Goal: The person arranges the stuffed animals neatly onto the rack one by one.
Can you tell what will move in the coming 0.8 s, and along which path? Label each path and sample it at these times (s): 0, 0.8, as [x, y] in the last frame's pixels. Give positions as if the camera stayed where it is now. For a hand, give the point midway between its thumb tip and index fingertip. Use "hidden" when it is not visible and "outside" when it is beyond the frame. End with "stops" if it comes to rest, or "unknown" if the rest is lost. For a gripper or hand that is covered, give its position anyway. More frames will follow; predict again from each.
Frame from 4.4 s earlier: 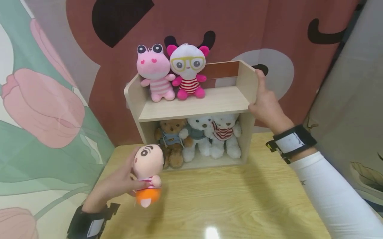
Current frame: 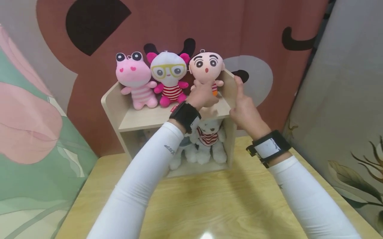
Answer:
left hand: [218, 92] [153, 112]

